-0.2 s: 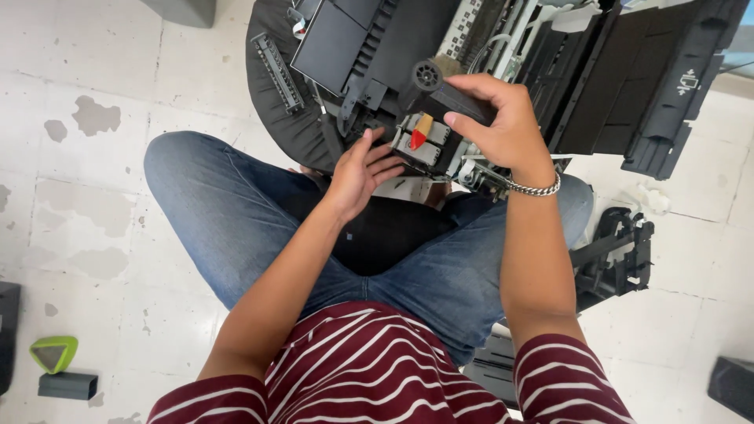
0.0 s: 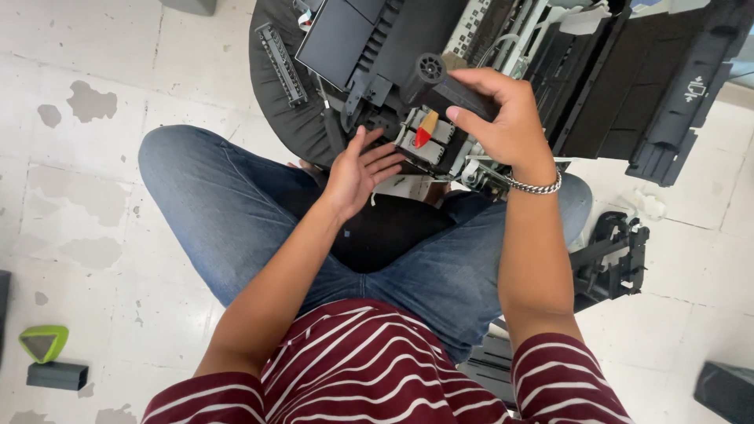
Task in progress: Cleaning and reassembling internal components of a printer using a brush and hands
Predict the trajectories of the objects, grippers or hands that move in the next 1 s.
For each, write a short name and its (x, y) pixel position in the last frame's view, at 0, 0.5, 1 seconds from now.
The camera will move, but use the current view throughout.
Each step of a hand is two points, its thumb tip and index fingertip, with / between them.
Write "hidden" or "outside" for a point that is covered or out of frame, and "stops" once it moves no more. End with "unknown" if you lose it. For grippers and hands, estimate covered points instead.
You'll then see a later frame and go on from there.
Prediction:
black handheld air blower: (445, 88) (441, 95) (493, 125)
left hand: (362, 128)/(383, 130) (344, 130)/(369, 130) (391, 153)/(407, 161)
right hand: (449, 110)/(449, 78) (447, 115)/(446, 84) (505, 144)/(507, 115)

